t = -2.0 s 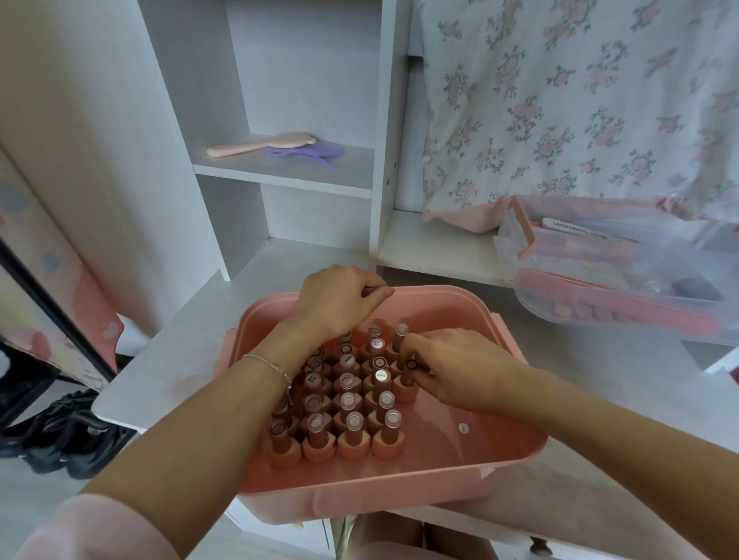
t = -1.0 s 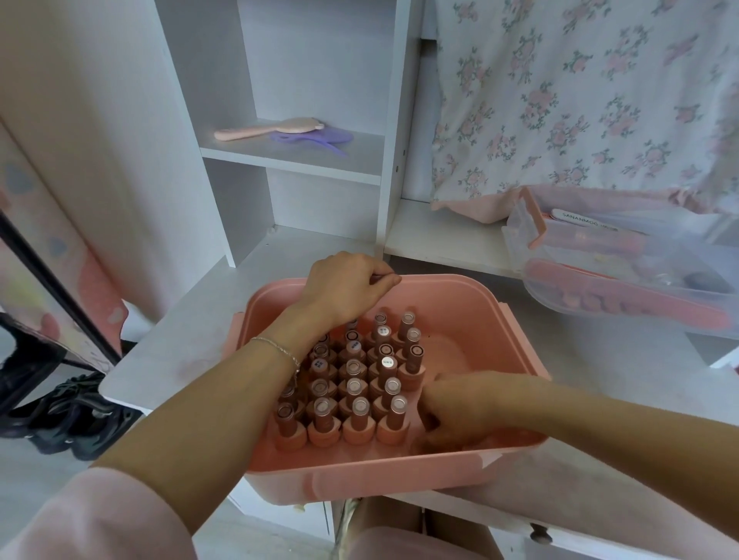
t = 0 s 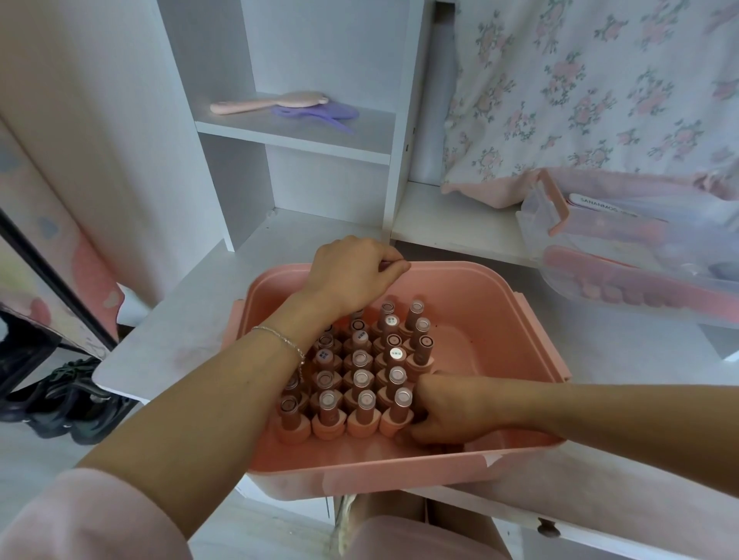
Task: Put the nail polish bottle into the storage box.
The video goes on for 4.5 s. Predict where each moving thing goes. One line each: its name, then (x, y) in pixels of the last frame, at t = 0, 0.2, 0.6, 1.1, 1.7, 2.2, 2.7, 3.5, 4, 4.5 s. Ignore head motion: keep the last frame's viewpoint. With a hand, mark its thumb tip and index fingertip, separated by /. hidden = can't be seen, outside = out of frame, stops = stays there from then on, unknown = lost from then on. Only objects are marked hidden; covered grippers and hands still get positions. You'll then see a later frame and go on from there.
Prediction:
right hand: (402, 423)/(411, 420) (399, 425)/(403, 422) (413, 375)/(416, 372) (412, 377)/(397, 372) (404, 375)/(387, 364) (404, 373)/(384, 363) (406, 379)/(379, 369) (400, 404)/(395, 394) (381, 403)/(366, 385) (368, 396)/(360, 389)

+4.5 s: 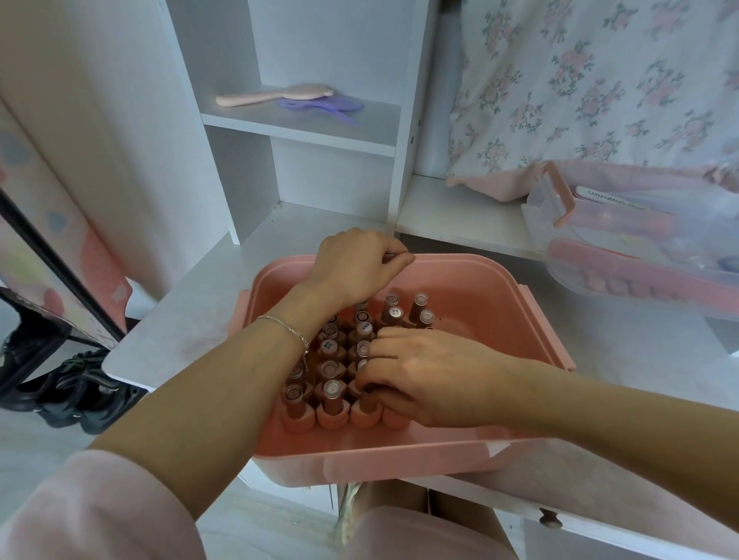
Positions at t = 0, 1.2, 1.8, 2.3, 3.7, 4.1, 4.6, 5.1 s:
pink storage box: (401, 371) (402, 366) (404, 366) (409, 364) (398, 364) (391, 361) stops
left hand: (411, 247)/(410, 256) (341, 250)/(334, 264) (330, 250)/(306, 272) (329, 250)/(308, 275) (295, 248)/(304, 249) (261, 256)/(276, 255) (264, 253)/(279, 251) (267, 253)/(280, 251)
right hand: (372, 386)/(364, 379) (332, 389)/(311, 378) (328, 386)/(313, 379) (288, 388)/(270, 380) (415, 300)/(399, 292) (472, 313)/(457, 294) (397, 388)/(373, 378) (394, 384)/(375, 378)

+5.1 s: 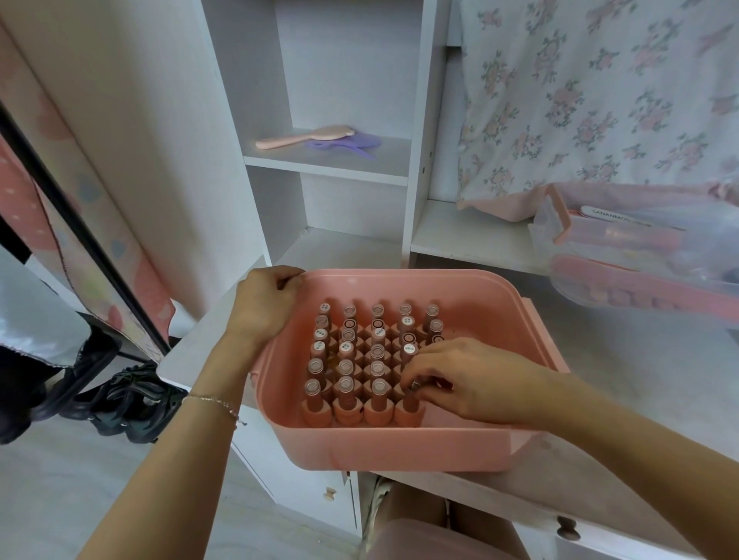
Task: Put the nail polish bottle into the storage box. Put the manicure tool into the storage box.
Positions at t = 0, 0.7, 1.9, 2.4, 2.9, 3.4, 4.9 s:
pink storage box: (404, 369) (405, 370) (378, 357) stops
white nail file: (627, 221) (627, 221) (627, 221) (632, 220) (619, 222) (633, 195) (485, 281)
pink nail buffer file: hidden hidden hidden (602, 219) (591, 219) (607, 195) (414, 285)
left hand: (296, 271)/(307, 270) (295, 272)/(305, 268) (437, 242)/(440, 228) (583, 204)/(559, 189) (524, 211)/(545, 200) (531, 199)/(547, 187) (413, 196)/(442, 197)
right hand: (407, 385)/(391, 381) (406, 379)/(384, 366) (595, 260)/(571, 236) (635, 211)/(625, 216) (597, 225)/(618, 226) (602, 198)/(600, 192) (485, 233)/(486, 222)

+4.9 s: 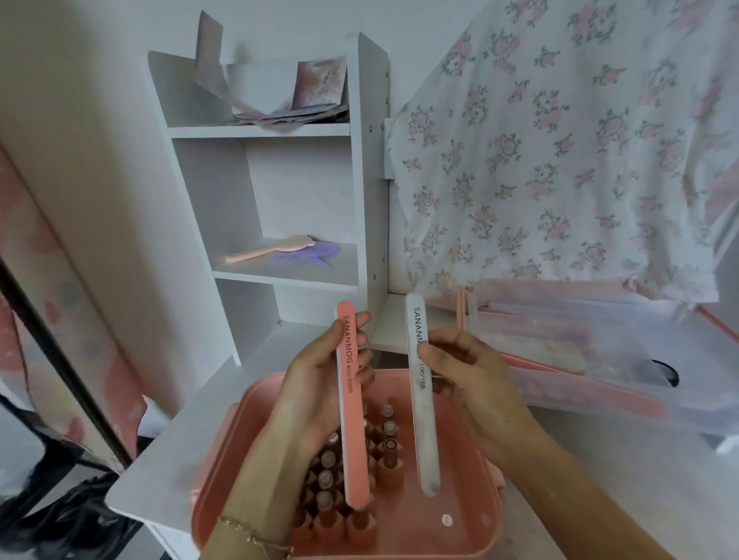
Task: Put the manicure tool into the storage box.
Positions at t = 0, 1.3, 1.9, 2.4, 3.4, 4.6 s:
white nail file: (421, 393) (346, 344) (416, 338) (411, 368) (348, 376) (359, 333)
pink nail buffer file: (352, 404) (339, 348) (406, 343) (412, 396) (361, 385) (354, 342)
coral pink nail file: (577, 389) (577, 389) (577, 389) (557, 358) (418, 336) (352, 357)
left hand: (347, 321)/(376, 317) (314, 315)/(330, 294) (388, 295)/(408, 283) (402, 307)/(422, 306) (327, 305)/(343, 306) (333, 306)/(345, 286)
right hand: (415, 349)/(414, 339) (385, 397)/(373, 356) (517, 331)/(508, 322) (525, 340)/(523, 349) (409, 347)/(412, 324) (394, 369)/(367, 374)

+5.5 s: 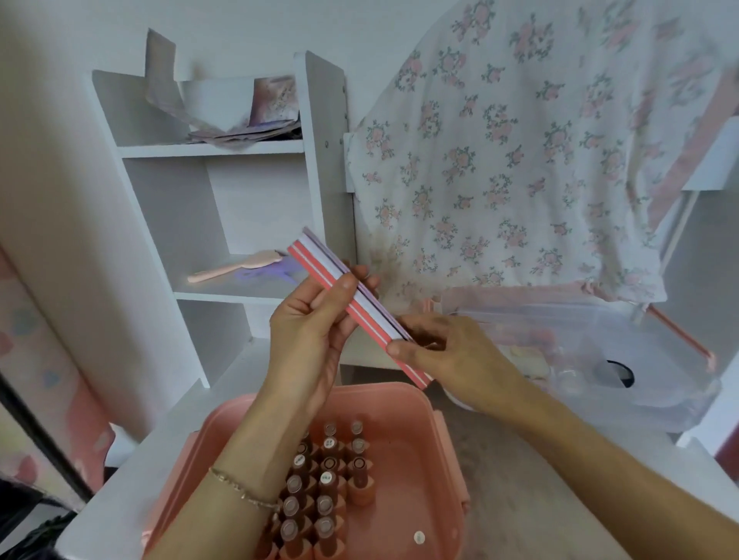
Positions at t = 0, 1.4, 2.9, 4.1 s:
white nail file: (360, 293) (508, 290) (504, 292) (490, 293)
pink nail buffer file: (357, 303) (498, 312) (494, 313) (484, 314)
coral pink nail file: (356, 315) (498, 317) (493, 319) (483, 319)
left hand: (351, 282)/(360, 267) (484, 302)/(489, 297) (458, 306)/(458, 280) (437, 308)/(456, 279)
right hand: (384, 341)/(370, 322) (523, 314)/(526, 300) (547, 316)/(552, 320) (544, 306)/(542, 317)

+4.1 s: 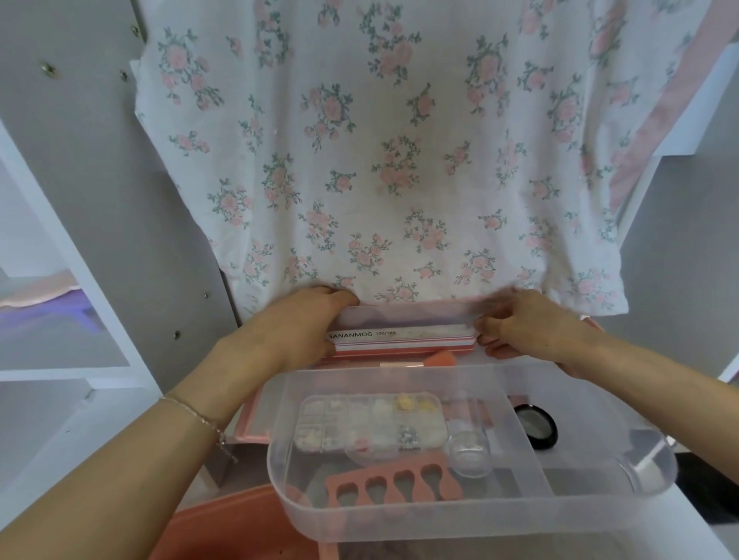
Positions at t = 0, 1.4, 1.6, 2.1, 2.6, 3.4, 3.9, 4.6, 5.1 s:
pink nail buffer file: (401, 344) (379, 352) stops
coral pink nail file: (401, 351) (379, 361) stops
bunch of thin pink manicure tools: (398, 363) (398, 363) (398, 363) (359, 363) (368, 364) (335, 233) (154, 383) outside outside
left hand: (338, 340)/(363, 294) (321, 312)/(343, 292) (306, 307)/(336, 289) (302, 306)/(330, 289) (306, 307)/(335, 293) (368, 253)/(400, 259) (210, 315)/(259, 302) (42, 469)/(97, 446) (121, 474)/(170, 437)
right hand: (478, 324)/(477, 338) (364, 355)/(401, 383) (363, 355)/(395, 379) (369, 361)/(387, 374) (389, 349)/(416, 372) (381, 255)/(363, 277) (315, 342)/(288, 356) outside/(183, 505) outside/(210, 508)

